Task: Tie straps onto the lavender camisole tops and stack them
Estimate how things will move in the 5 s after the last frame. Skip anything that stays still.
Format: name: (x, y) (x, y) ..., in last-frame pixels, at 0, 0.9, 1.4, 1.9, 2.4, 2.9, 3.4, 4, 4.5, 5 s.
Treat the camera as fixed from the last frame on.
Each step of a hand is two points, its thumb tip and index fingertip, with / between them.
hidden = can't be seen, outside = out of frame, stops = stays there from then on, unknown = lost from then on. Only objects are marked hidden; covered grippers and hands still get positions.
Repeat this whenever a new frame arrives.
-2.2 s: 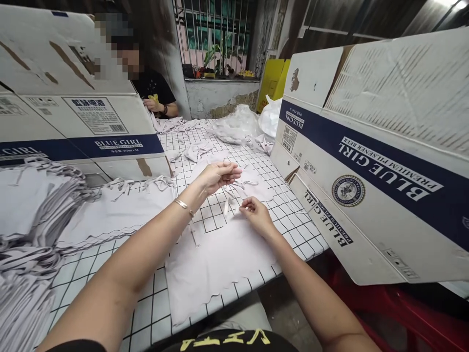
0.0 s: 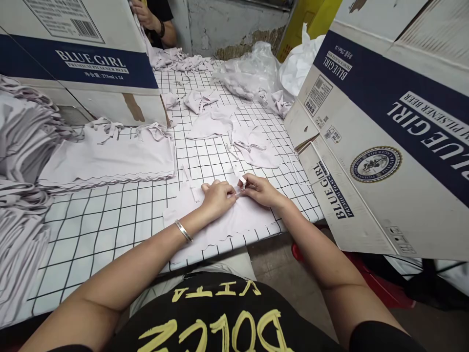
lavender camisole top: (220, 217) (221, 216) (86, 205) (85, 145) (122, 145) (98, 156) stops
lavender camisole top: (211, 125) (211, 125) (211, 125) (211, 125) (207, 121) (217, 114) (199, 149) (240, 170) (217, 138) (228, 145)
left hand: (237, 195)/(235, 200) (185, 229)/(170, 234) (90, 167)/(79, 154) (85, 156)/(83, 151) (149, 140)/(145, 143) (207, 107)/(201, 105) (229, 70)/(204, 81) (248, 101)/(247, 97) unknown
right hand: (244, 192)/(241, 189) (263, 205)/(275, 206) (246, 147)/(253, 146) (161, 145)/(164, 144) (208, 130)/(210, 128) (230, 105)/(231, 102) (218, 103)/(216, 84) (239, 100)/(269, 91) (274, 170)/(260, 165) (316, 144)/(304, 144)

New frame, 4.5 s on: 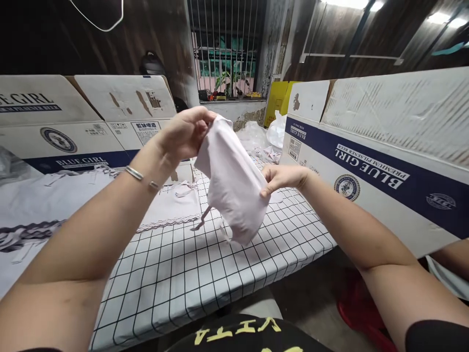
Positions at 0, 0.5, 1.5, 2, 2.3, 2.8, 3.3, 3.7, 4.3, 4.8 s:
lavender camisole top: (233, 184) (238, 187) (241, 244) (252, 242) (254, 242) (246, 247) (248, 251) (247, 256) (250, 254) (250, 254)
left hand: (219, 119)/(226, 130) (196, 141)/(192, 153) (213, 223)/(210, 228) (222, 191)/(224, 190) (221, 171)/(221, 166) (232, 198)/(237, 183) (234, 240)/(231, 239) (238, 239)/(236, 241) (238, 238)/(234, 244) (237, 237)/(232, 241)
right hand: (264, 196)/(257, 196) (287, 180)/(283, 181) (264, 248)/(260, 236) (230, 273)/(224, 246) (231, 269)/(225, 247) (235, 208)/(235, 209) (242, 214)/(247, 217) (238, 228)/(243, 229) (239, 232)/(242, 234) (233, 231)/(237, 233)

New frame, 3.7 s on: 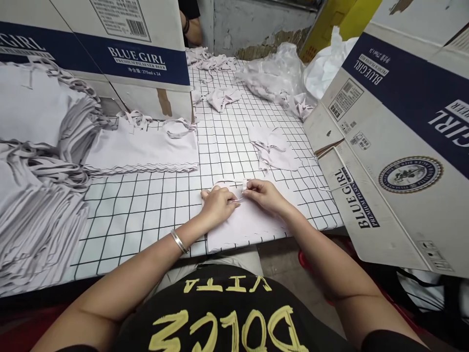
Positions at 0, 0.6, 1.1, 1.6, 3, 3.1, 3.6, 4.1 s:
lavender camisole top: (245, 220) (249, 219) (249, 219) (252, 209) (256, 222) (257, 225) (252, 224) (250, 222)
left hand: (240, 203)/(237, 204) (240, 202)/(235, 207) (239, 201)/(232, 203) (240, 241)/(252, 222) (292, 188)/(299, 191) (295, 194)/(300, 193) (295, 183)/(300, 182) (285, 171)/(288, 169)
right hand: (244, 192)/(248, 194) (242, 197)/(246, 199) (236, 194)/(240, 197) (280, 164)/(278, 165) (311, 207)/(307, 198) (303, 207)/(297, 196) (291, 205)/(286, 190) (288, 228)/(282, 225)

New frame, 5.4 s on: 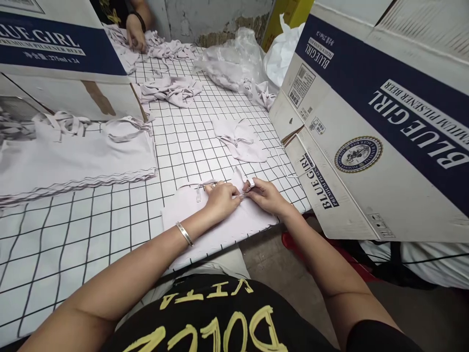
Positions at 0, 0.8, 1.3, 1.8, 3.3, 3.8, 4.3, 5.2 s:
lavender camisole top: (218, 223) (216, 222) outside (57, 149) (49, 157) stops
lavender camisole top: (240, 139) (240, 139) (240, 139) (240, 139) (224, 141) (214, 186) (214, 168) (230, 92)
left hand: (243, 197)/(240, 202) (184, 241)/(184, 229) outside (48, 163)/(43, 159) (193, 144)/(195, 143) (182, 188)/(179, 182) (220, 154)/(221, 139) (152, 66)/(149, 77)
right hand: (247, 194)/(246, 192) (258, 211)/(270, 210) (191, 88)/(197, 82) (135, 159)/(144, 155) unknown

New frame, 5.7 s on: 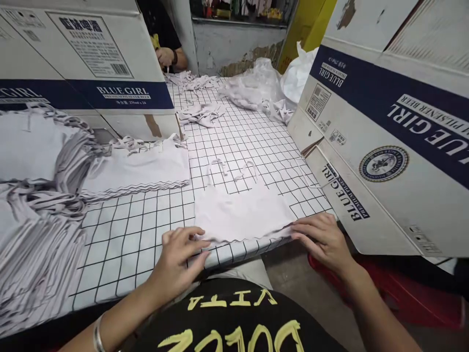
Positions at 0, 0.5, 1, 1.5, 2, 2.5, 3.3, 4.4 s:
lavender camisole top: (240, 213) (239, 215) (239, 214) (237, 224) (246, 215) (230, 218) (242, 216) (239, 219)
left hand: (203, 244)/(209, 240) (218, 213)/(220, 209) (220, 228)/(225, 219) (217, 197)/(224, 195) (219, 180)/(225, 180) (214, 166)/(218, 185) (225, 206)/(223, 207) (222, 207)/(220, 204)
right hand: (292, 232)/(286, 228) (205, 183)/(216, 180) (206, 129)/(206, 129) (235, 210)/(232, 194) (215, 219)/(217, 216) (236, 209)/(237, 223) (227, 168)/(231, 165) (219, 200)/(223, 192)

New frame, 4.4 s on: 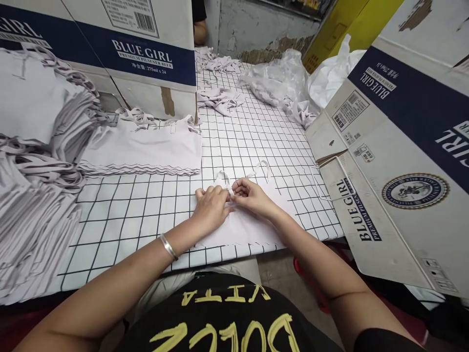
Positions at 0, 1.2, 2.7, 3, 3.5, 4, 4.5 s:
left hand: (232, 206)/(229, 203) (259, 164)/(257, 164) (270, 178)/(274, 181) (268, 177)/(270, 179) (265, 213)/(260, 212) stops
right hand: (231, 199)/(236, 191) (279, 188)/(278, 196) (302, 218)/(294, 215) (302, 228)/(297, 230) (286, 199)/(285, 194) (273, 209)/(272, 205) (272, 210)/(272, 210)

